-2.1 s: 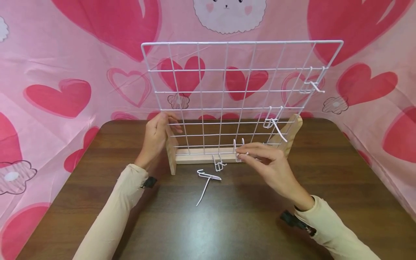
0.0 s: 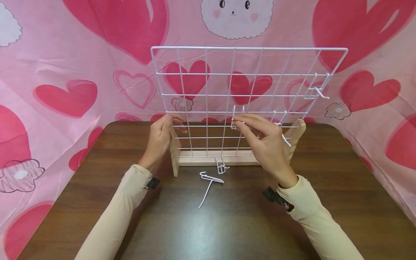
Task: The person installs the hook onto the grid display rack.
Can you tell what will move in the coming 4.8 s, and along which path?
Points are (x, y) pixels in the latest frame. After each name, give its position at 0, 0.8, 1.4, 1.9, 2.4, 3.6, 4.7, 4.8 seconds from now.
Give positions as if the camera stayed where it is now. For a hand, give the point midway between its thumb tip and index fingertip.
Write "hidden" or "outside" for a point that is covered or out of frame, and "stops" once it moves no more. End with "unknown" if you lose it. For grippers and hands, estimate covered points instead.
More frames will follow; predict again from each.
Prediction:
right hand: (236, 123) (234, 132) (236, 132) (231, 138) (222, 153) (222, 170) (223, 166) (223, 166)

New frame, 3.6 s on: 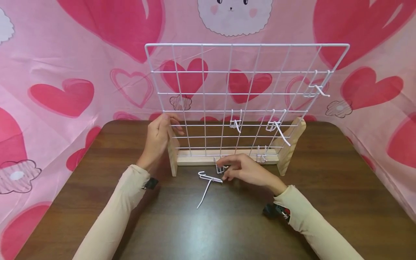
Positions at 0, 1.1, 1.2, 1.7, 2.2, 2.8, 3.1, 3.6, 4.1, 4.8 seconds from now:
white wire hook: (220, 166) (222, 168) (222, 168) (225, 168) (226, 166) (226, 165) (226, 165) (225, 164) (225, 162) (235, 148)
right hand: (221, 169) (222, 165) (222, 165) (223, 167) (224, 166) (224, 166) (224, 166) (224, 166) (224, 165) (234, 157)

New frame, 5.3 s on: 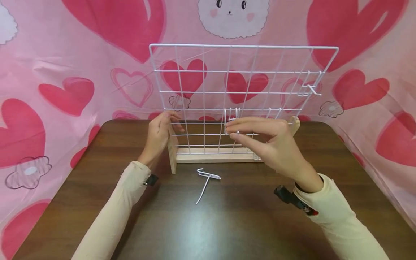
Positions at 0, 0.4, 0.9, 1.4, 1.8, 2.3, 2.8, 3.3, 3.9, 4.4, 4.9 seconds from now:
white wire hook: (231, 125) (226, 104) (220, 83) (215, 80) (216, 83) stops
right hand: (231, 137) (225, 115) (217, 91) (210, 85) (211, 89) (209, 96) (211, 101) (214, 117) (208, 149) (206, 163) (200, 177)

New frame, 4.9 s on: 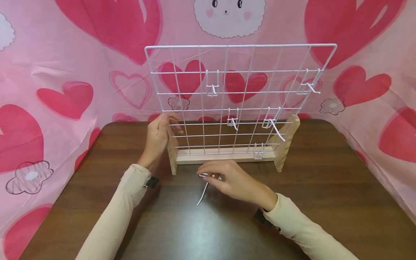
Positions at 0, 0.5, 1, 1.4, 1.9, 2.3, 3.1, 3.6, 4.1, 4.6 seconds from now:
right hand: (200, 178) (201, 190) (201, 198) (204, 194) (207, 176) (208, 175) (207, 176) (207, 179) (205, 179) (203, 181)

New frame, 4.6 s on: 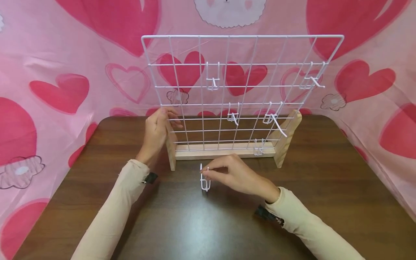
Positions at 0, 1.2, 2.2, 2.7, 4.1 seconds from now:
long white wire hook: (205, 178) (203, 170) (199, 147) (196, 140) (195, 143)
right hand: (202, 177) (195, 168) (194, 157) (188, 149) (196, 160)

